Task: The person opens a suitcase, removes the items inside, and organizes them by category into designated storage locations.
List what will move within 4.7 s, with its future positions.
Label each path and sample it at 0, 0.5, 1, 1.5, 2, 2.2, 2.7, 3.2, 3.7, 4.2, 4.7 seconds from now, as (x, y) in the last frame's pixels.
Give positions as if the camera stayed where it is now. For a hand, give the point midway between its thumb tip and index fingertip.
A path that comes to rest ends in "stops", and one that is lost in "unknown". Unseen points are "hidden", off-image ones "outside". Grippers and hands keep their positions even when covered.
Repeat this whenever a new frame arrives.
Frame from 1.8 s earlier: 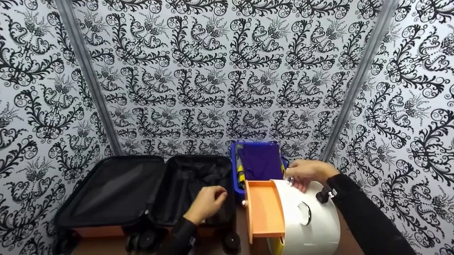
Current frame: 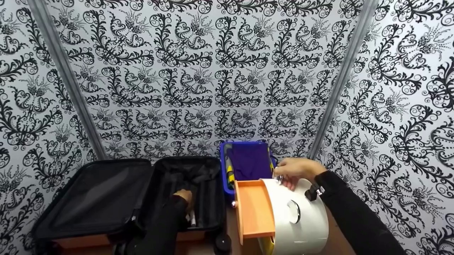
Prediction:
small yellow bottle with white cap: hidden hidden (220, 171) (259, 202) (259, 204) (259, 205) (259, 205) (259, 205) (259, 205) hidden hidden

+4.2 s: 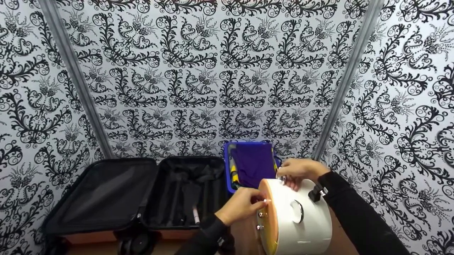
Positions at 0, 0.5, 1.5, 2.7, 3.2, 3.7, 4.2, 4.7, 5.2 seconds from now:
slim pink cosmetic tube: (196, 215) (196, 215) (196, 215) (196, 215) (196, 215) (197, 219) (198, 212) (223, 207) (251, 201)
left hand: (268, 204) (262, 214) (255, 221) (235, 209) (204, 207) (200, 218) (202, 206) (232, 189) (256, 205)

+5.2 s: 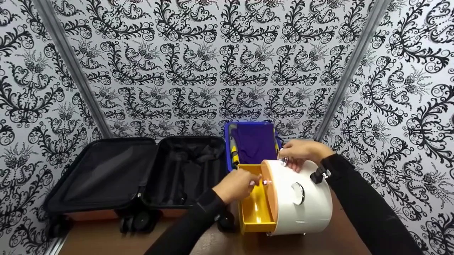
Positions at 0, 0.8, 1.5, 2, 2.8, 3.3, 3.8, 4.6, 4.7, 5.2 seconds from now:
slim pink cosmetic tube: (252, 183) (257, 206) (268, 209) hidden hidden hidden hidden hidden hidden hidden
left hand: (257, 186) (255, 199) (235, 190) (239, 198) (255, 198) (264, 198) (264, 198) (248, 185) (243, 183) (247, 198)

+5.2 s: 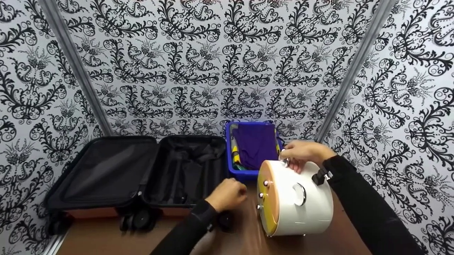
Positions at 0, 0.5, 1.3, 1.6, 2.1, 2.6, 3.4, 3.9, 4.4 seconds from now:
left hand: (248, 198) (258, 211) (256, 212) (257, 212) (250, 212) (237, 213) (236, 209) (207, 172) (187, 184)

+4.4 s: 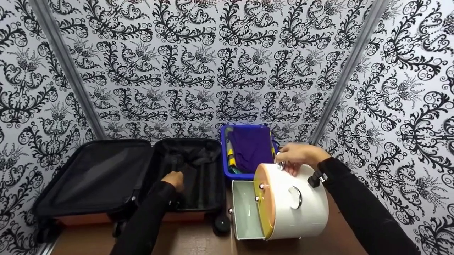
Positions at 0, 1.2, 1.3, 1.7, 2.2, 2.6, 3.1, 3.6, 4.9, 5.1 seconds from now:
small black cosmetic bottle: hidden hidden hidden (221, 158) (251, 192) (253, 201) (256, 212) (259, 223) hidden hidden
left hand: (182, 188) (184, 195) (190, 188) (227, 164) (253, 197) (251, 206) (248, 202) (234, 209) (251, 216) (252, 216)

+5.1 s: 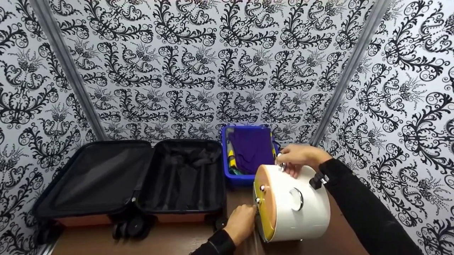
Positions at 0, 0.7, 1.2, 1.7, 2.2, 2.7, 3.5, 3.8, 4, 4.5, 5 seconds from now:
round white organizer with colored drawers: (292, 203) (292, 203) (292, 202) (292, 203) (292, 202) (297, 202) (314, 200) (316, 199) (316, 198) (316, 194) (320, 184)
left hand: (253, 217) (252, 215) (219, 197) (210, 215) stops
right hand: (280, 168) (280, 168) (280, 167) (278, 167) (281, 169) (287, 169) (302, 166) (305, 166) (306, 165) (310, 160) (312, 155)

